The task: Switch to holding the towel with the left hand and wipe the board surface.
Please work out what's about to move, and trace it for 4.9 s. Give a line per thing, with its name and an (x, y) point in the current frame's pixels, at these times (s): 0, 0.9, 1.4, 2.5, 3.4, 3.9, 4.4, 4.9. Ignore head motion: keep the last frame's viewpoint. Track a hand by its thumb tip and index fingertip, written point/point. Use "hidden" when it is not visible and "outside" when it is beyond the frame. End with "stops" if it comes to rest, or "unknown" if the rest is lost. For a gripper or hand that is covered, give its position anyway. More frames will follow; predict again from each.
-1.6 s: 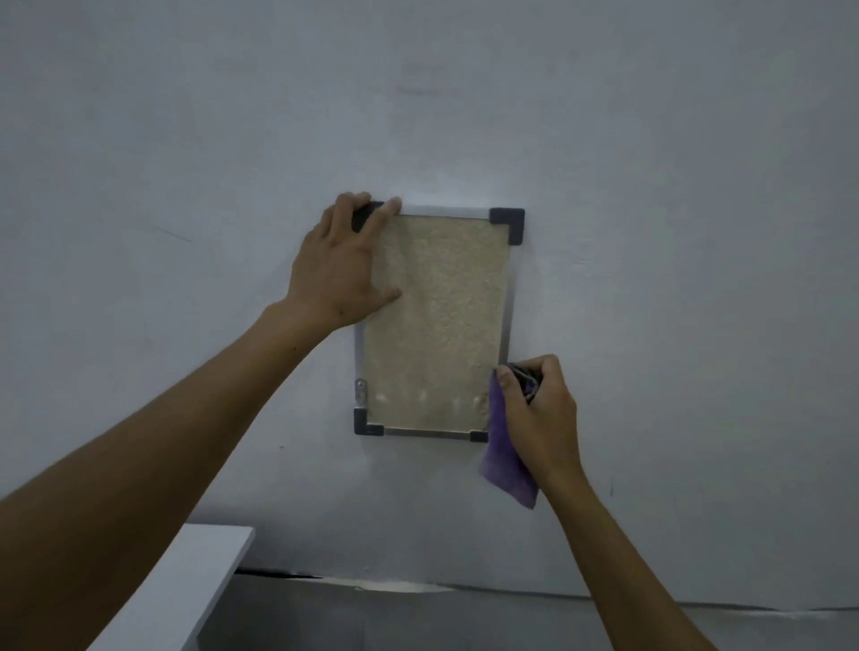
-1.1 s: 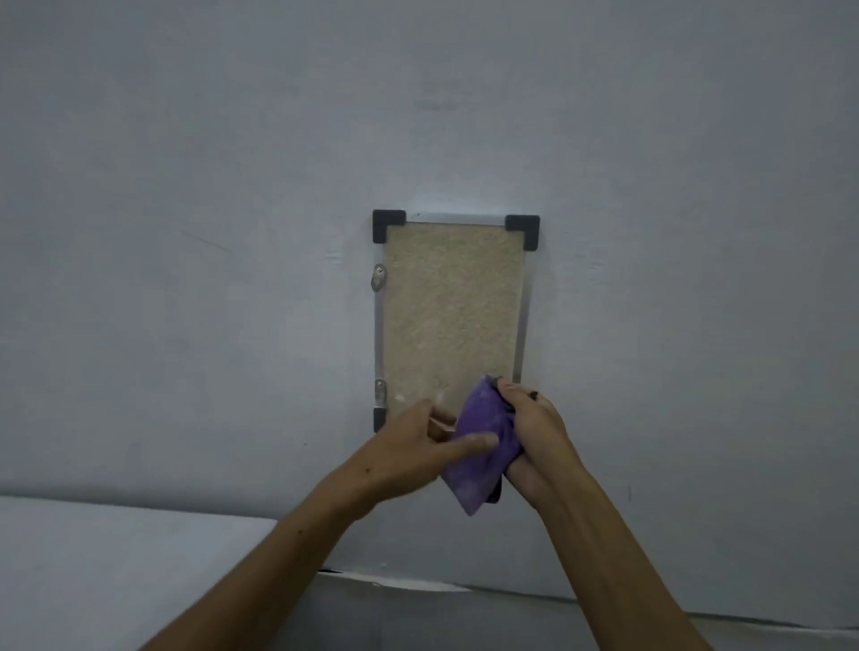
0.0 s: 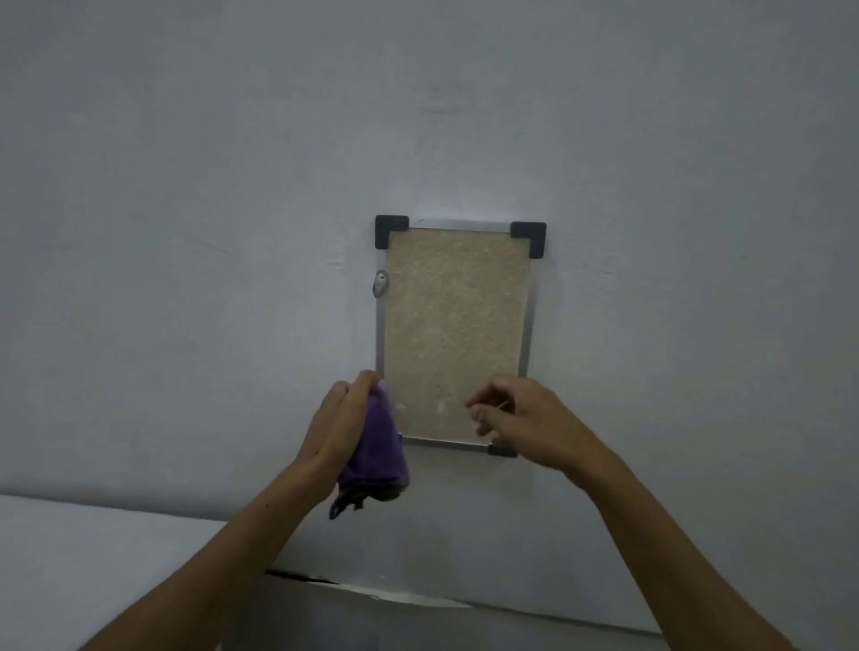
purple towel: (374, 450) (375, 332) (376, 401) (378, 395) (386, 391) (379, 404) (389, 422) (394, 428)
left hand: (381, 375)/(382, 397) (401, 334)/(393, 320) (390, 396)/(382, 396) (394, 382)/(387, 381) (401, 388)/(391, 384) (396, 384)/(383, 385) (403, 417)/(392, 412) (407, 425)/(397, 420)
right hand: (475, 403)/(470, 406) (498, 262)/(509, 216) (503, 264)/(510, 218) (502, 273)/(506, 219) (527, 288)/(530, 218) (514, 371)/(531, 366) (510, 426)/(522, 430) (510, 423)/(522, 435)

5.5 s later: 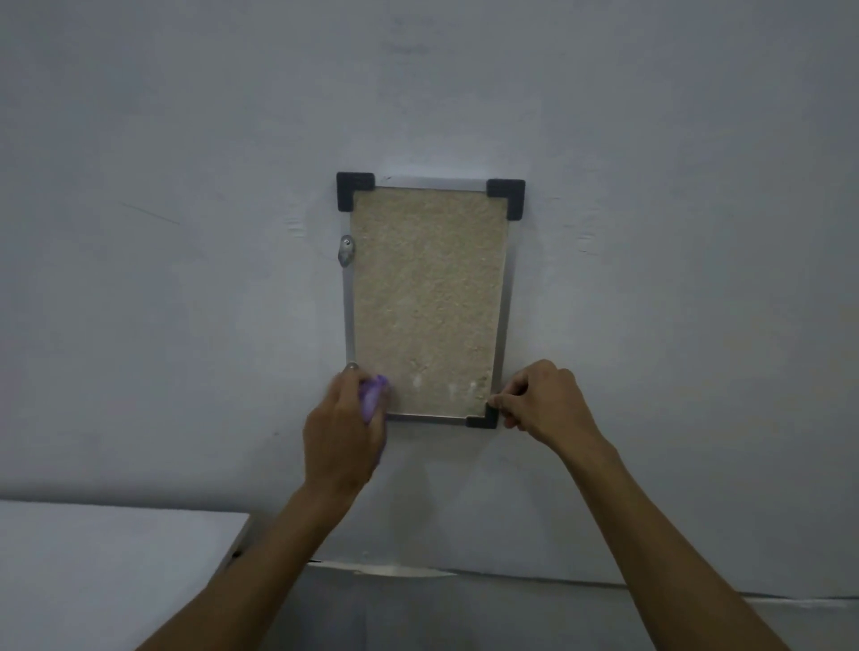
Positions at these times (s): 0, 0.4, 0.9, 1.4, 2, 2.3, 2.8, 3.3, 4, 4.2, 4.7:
purple towel: (372, 397) (381, 420) (368, 407) (372, 399) (376, 382) (380, 366) (399, 380) (404, 384) (426, 424) (396, 416) (425, 413)
left hand: (384, 391)/(372, 391) (387, 380)/(374, 384) (356, 358)/(344, 366) (373, 357)/(361, 363) (385, 354)/(374, 359) (394, 359)/(381, 358) (415, 372)/(406, 374) (417, 373)/(406, 372) (433, 393)/(420, 396) (383, 370)/(372, 373) (418, 367)/(406, 375)
right hand: (490, 396)/(504, 412) (488, 395)/(502, 412) (487, 400)/(499, 413) (489, 403)/(498, 413) (488, 400)/(502, 406) (486, 400)/(501, 408) (486, 399)/(503, 401) (486, 399)/(505, 401) (490, 396)/(510, 394) (493, 397)/(508, 398) (488, 398)/(502, 407)

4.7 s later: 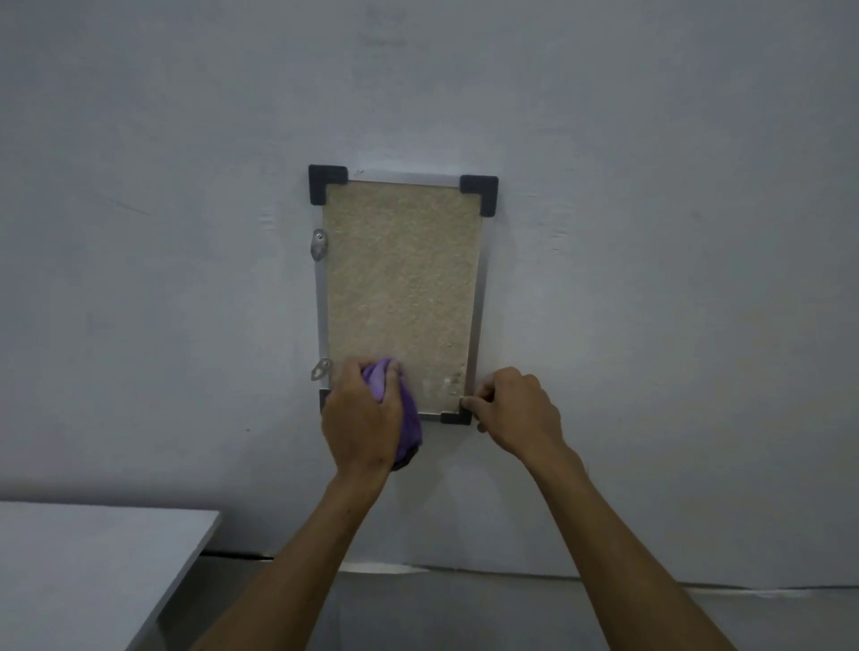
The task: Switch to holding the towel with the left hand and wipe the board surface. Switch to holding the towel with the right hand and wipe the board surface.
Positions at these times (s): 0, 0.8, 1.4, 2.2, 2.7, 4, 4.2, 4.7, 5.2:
purple towel: (400, 409) (435, 446) (433, 423) (427, 394) (452, 393) (445, 408) (456, 388) (460, 404) (469, 393)
left hand: (393, 363)/(381, 371) (438, 442)/(443, 403) (345, 371)/(332, 354) (345, 382)/(316, 375) (345, 381)/(316, 376) (339, 382)/(316, 382) stops
right hand: (464, 395)/(478, 404) (434, 386)/(418, 418) (433, 375)/(442, 380) (423, 379)/(434, 380) (448, 379)/(461, 385) (435, 398)/(448, 399) (446, 366)/(461, 370) (452, 385)/(466, 390) (461, 367)/(476, 370)

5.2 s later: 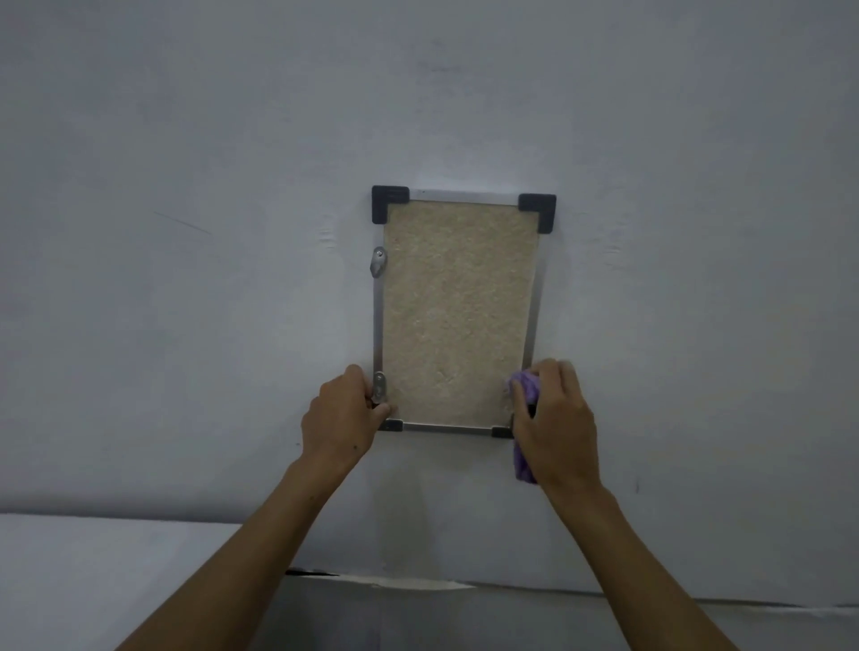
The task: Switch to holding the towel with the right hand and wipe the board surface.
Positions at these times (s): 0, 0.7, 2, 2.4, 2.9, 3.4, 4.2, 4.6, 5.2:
purple towel: (525, 407) (520, 419) (462, 440) (424, 422) (472, 426) (506, 405) (447, 379) (424, 414) (418, 389)
right hand: (516, 381)/(531, 384) (511, 407)/(523, 408) (458, 423)/(469, 428) (417, 410)/(426, 409) (471, 414)/(476, 417) (500, 398)/(510, 398) (454, 384)/(451, 377) (435, 431)/(420, 412) (425, 393)/(410, 384)

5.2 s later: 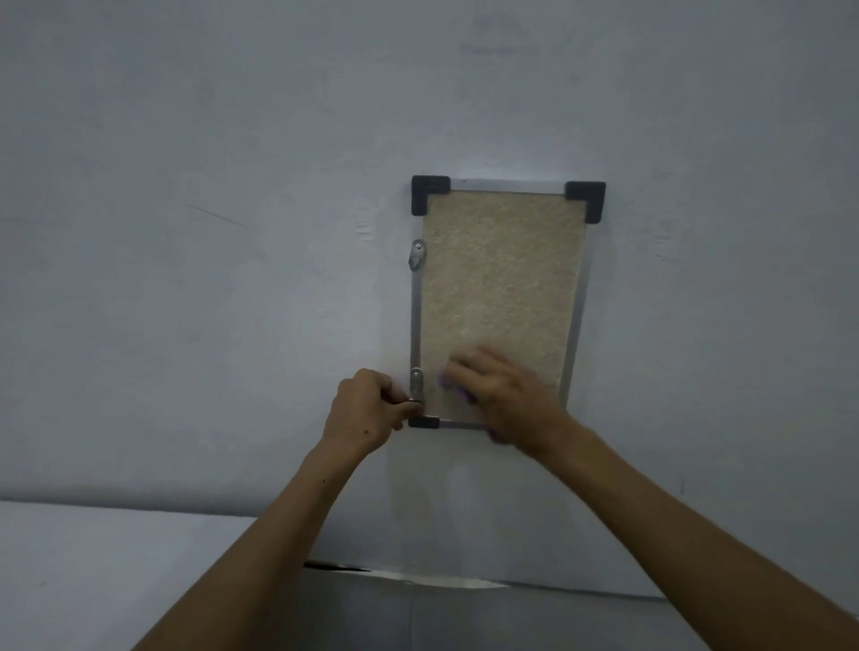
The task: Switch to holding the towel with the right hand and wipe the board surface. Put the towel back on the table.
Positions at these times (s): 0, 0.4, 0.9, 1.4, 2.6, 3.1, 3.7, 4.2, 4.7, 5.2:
purple towel: (456, 385) (440, 423) (427, 387) (477, 457) (415, 477) (264, 545) (175, 585) (189, 584) (224, 589) (225, 583)
left hand: (419, 404)/(408, 409) (413, 404)/(411, 405) (411, 403)/(410, 403) (404, 405)/(402, 408) (382, 434)/(389, 450) (219, 511)/(225, 523) (144, 551)/(138, 537) (123, 596)/(151, 544) (242, 561)/(235, 529) (225, 593)/(221, 540)
right hand: (463, 389)/(448, 380) (440, 425)/(424, 404) (430, 395)/(419, 381) (456, 412)/(471, 397) (470, 422)/(465, 420) (345, 498)/(336, 477) (230, 550)/(252, 525) (236, 586)/(263, 525) (259, 566)/(269, 550) (255, 570)/(238, 532)

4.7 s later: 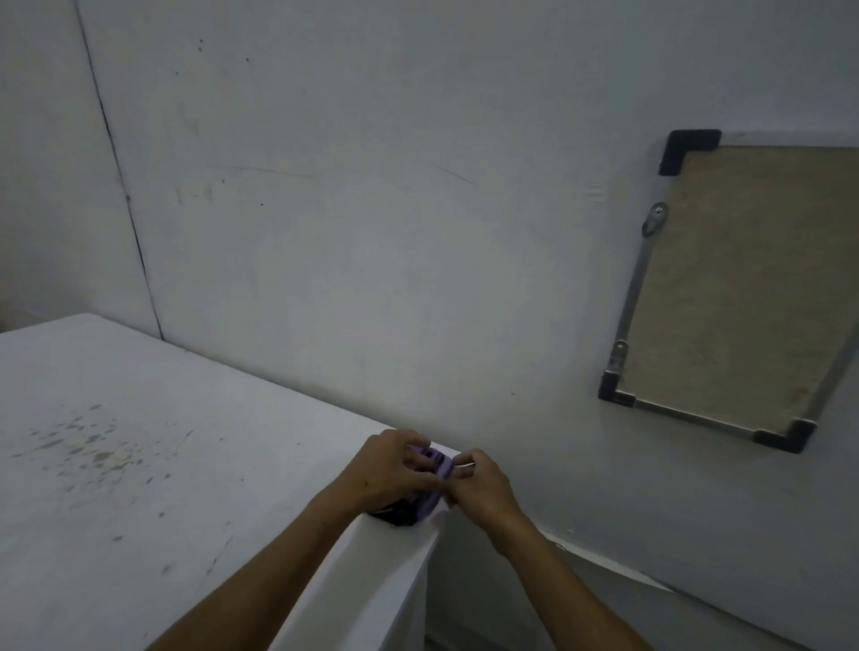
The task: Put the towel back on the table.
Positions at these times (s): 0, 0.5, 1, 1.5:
purple towel: (419, 490) (417, 486) (420, 477) (424, 462)
left hand: (436, 472)/(429, 447) (418, 493)/(414, 452) (434, 515)/(416, 454) (441, 494)/(417, 466)
right hand: (445, 481)/(452, 472) (441, 485)/(428, 450) (457, 500)/(436, 448) (509, 501)/(499, 459)

